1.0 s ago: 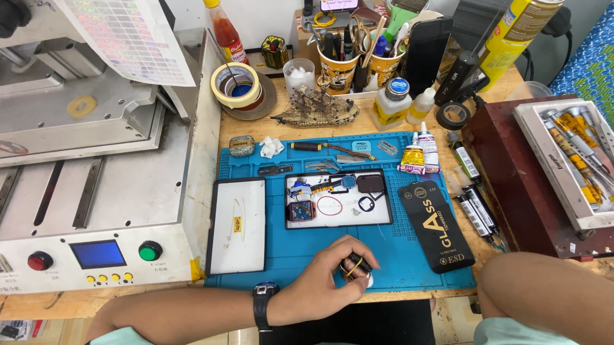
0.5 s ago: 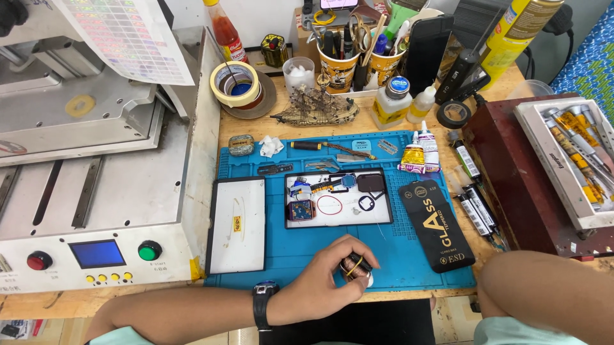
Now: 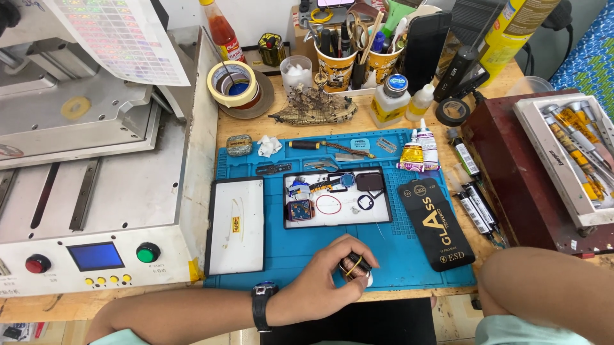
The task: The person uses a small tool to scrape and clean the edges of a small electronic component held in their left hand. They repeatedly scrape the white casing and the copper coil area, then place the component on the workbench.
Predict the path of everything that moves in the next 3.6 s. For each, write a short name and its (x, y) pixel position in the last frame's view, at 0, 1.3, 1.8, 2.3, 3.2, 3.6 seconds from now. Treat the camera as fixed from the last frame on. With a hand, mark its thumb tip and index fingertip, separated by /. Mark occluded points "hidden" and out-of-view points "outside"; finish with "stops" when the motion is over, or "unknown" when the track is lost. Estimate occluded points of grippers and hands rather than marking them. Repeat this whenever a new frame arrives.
left hand: (368, 277)/(376, 267) (365, 275)/(373, 265) (362, 273)/(372, 263) (365, 273)/(371, 249) (362, 270)/(370, 254) (362, 271)/(371, 256)
right hand: (591, 269)/(571, 236) (535, 221)/(512, 185) unknown

